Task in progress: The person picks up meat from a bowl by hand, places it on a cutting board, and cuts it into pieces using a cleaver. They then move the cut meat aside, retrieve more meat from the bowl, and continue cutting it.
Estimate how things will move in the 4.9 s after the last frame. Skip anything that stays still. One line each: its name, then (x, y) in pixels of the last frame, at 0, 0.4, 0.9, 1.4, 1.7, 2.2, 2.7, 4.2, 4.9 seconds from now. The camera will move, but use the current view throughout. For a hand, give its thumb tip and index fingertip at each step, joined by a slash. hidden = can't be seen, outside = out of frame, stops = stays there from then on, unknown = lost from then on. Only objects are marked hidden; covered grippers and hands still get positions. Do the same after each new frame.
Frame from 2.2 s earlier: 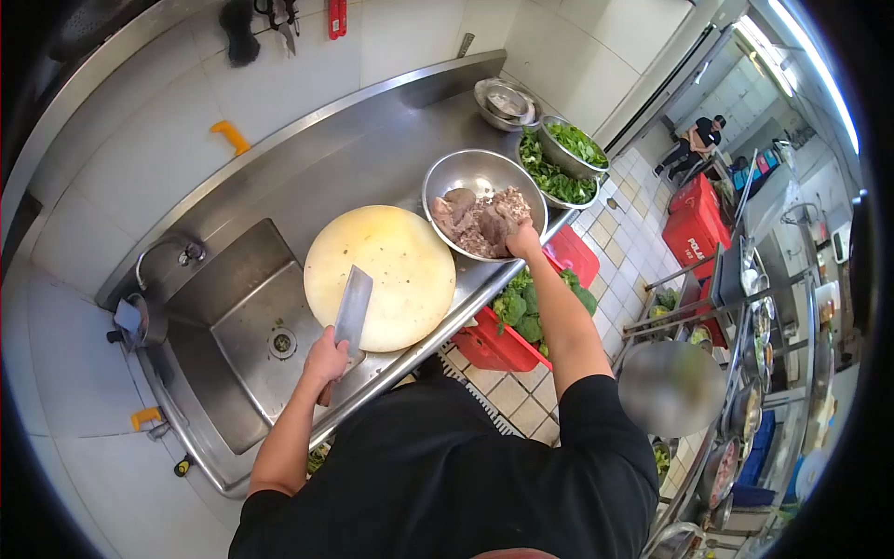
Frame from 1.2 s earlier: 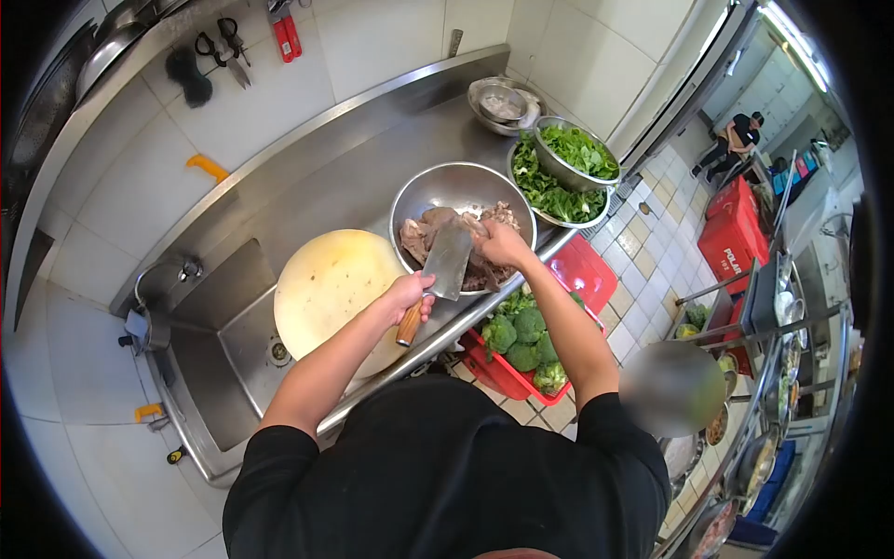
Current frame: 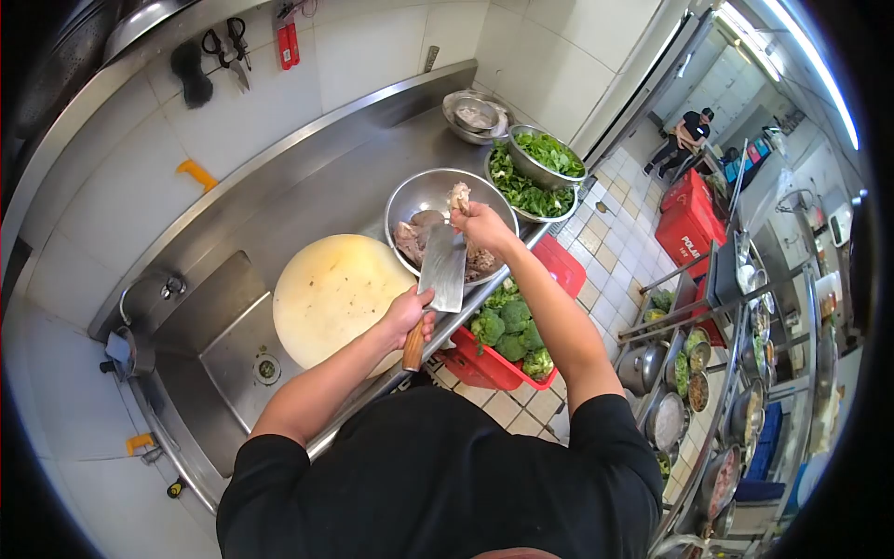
cleaver with wooden handle: (441, 273) (430, 281) (288, 337) (295, 321) (332, 317) (333, 337) (323, 356) (338, 335) (347, 332)
piece of cooked meat: (460, 203) (437, 180) (368, 268) (342, 335) (350, 331) (352, 336) (354, 336) (359, 343) (351, 342)
left hand: (433, 289)/(433, 290) (420, 297)/(424, 299) (290, 356)/(292, 355) (294, 347)/(297, 347) (314, 348)/(309, 348) (315, 357)/(309, 351) (306, 376)/(300, 367) (321, 357)/(313, 355) (331, 365)/(321, 356)
right hand: (450, 213)/(451, 221) (427, 195)/(427, 198) (371, 269)/(370, 271) (361, 339)/(350, 330) (371, 335)/(364, 325) (361, 340)/(359, 329) (362, 340)/(361, 328) (371, 354)/(366, 343) (350, 360)/(350, 350)

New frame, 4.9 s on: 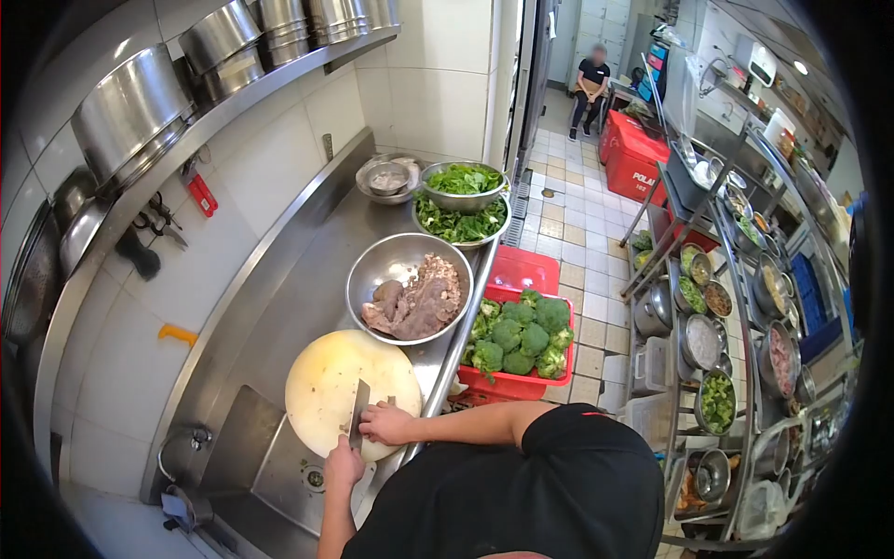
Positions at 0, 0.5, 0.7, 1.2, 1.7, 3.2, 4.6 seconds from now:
cleaver with wooden handle: (358, 416) (358, 414) (358, 413) (356, 415) (305, 411) (309, 409) (342, 417)
left hand: (356, 450)/(346, 446) (357, 448)/(346, 443) (357, 446)/(347, 442) (354, 446)/(344, 441) (313, 443)/(305, 439) (313, 442)/(308, 436) (343, 448)/(338, 447)
right hand: (372, 439)/(368, 431) (372, 433)/(370, 429) (378, 428)/(371, 422) (390, 427)/(380, 422) (384, 428)/(375, 422) (374, 421)/(364, 414) (389, 424)/(376, 423)

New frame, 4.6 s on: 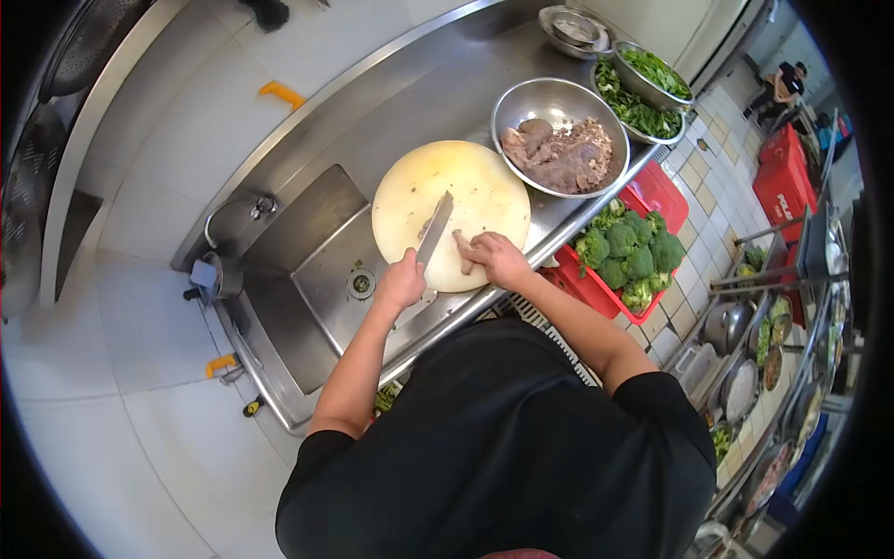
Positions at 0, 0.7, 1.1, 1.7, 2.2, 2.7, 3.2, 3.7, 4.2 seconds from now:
cleaver with wooden handle: (434, 232) (439, 235) (445, 268) (453, 258) (452, 259) (453, 262) (464, 246) (449, 268) (422, 252)
left hand: (419, 265)/(412, 262) (425, 272)/(418, 269) (424, 303)/(417, 299) (433, 297)/(426, 294) (435, 298)/(427, 294) (438, 300)/(429, 295) (443, 296)/(439, 284) (434, 307)/(426, 297) (402, 286)/(396, 279)

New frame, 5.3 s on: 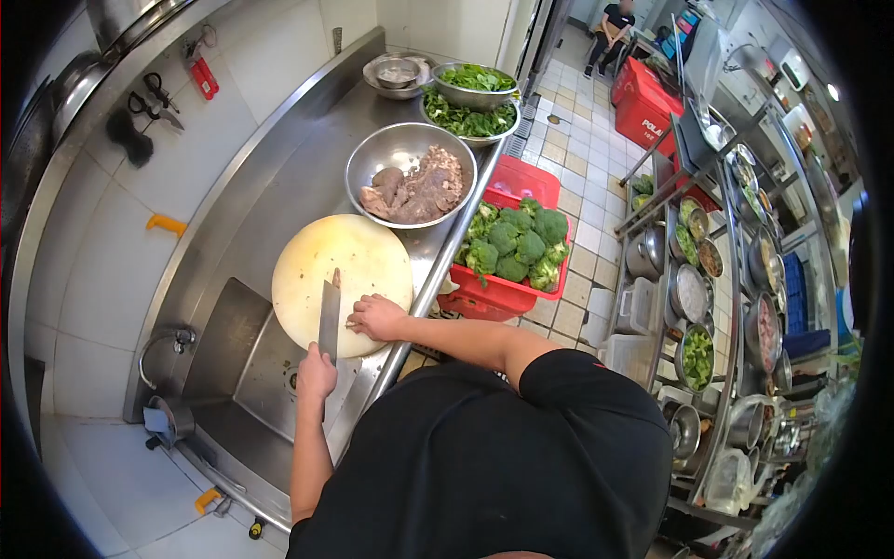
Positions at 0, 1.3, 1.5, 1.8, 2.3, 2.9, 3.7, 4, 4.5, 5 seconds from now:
cleaver with wooden handle: (328, 321) (329, 320) (328, 321) (328, 320) (329, 322) (331, 321) (332, 325) (339, 336) (344, 319) (348, 326)
left hand: (326, 355)/(317, 350) (327, 355)/(316, 347) (326, 356)/(315, 347) (327, 356)/(317, 349) (327, 357)/(317, 352) (329, 355)/(320, 353) (332, 364)/(326, 363) (339, 372)/(333, 371) (347, 361)/(339, 358) (351, 365)/(343, 362)

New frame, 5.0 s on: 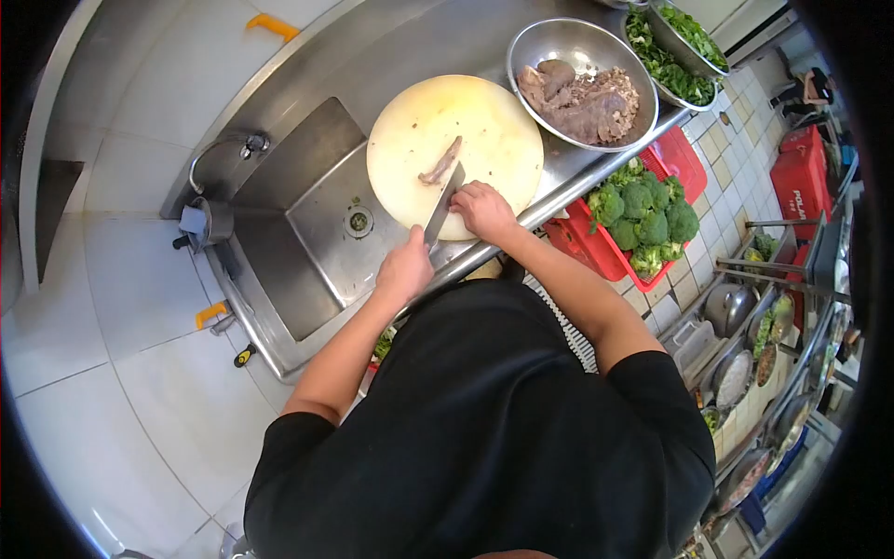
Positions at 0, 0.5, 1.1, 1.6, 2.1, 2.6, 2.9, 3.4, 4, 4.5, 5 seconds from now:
cleaver with wooden handle: (443, 207) (438, 210) (442, 211) (443, 204) (444, 197) (452, 197) (459, 202) (461, 205) (460, 204) (468, 210) (479, 200)
piece of cooked meat: (454, 205) (456, 204) (458, 207) (457, 205) (463, 207) (467, 207) (469, 204) (471, 202) (482, 207) (482, 204) (489, 204)
right hand: (455, 210)/(456, 206) (460, 207)/(460, 199) (461, 208)/(460, 202) (459, 209)/(462, 203) (464, 213)/(465, 201) (468, 215)/(467, 204) (475, 213)/(471, 203) (477, 214)/(475, 206) (484, 214)/(480, 205) (487, 212)/(485, 205) (494, 210)/(493, 203)

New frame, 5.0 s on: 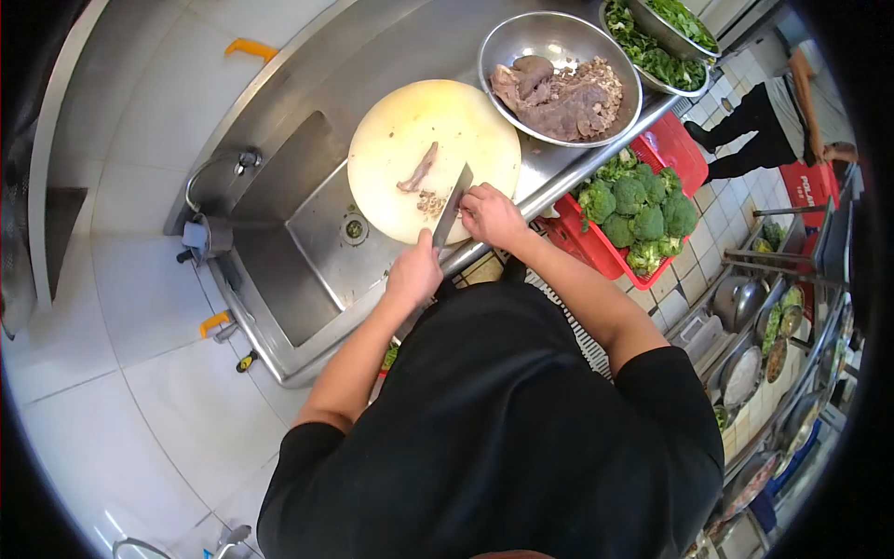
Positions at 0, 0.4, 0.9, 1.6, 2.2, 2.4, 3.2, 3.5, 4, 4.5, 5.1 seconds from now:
cleaver with wooden handle: (451, 207) (456, 205) (456, 215) (451, 211) (453, 224) (458, 211) (382, 208) (396, 220) (434, 200) (531, 96) (401, 182)
chopped meat bits: (429, 203) (429, 203) (429, 203) (429, 203) (429, 203) (429, 203) (429, 203) (425, 203) (451, 181) (516, 73) hidden
left hand: (435, 250)/(426, 245) (440, 248)/(430, 242) (440, 265)/(430, 257) (436, 256)/(426, 254) (435, 265)/(426, 256) (437, 246)/(430, 240) (360, 238)/(357, 234) (386, 245)/(388, 244) (436, 240)/(435, 233) (524, 142)/(519, 129) (391, 215)/(394, 215)
right hand: (468, 215)/(467, 208) (470, 216)/(471, 209) (483, 213)/(479, 209) (482, 210)/(475, 199) (481, 210)/(482, 209) (483, 213)/(482, 210) (440, 195)/(464, 169) (427, 191)/(451, 168) (437, 174)/(461, 156) (545, 54)/(551, 53) (497, 128)/(489, 116)

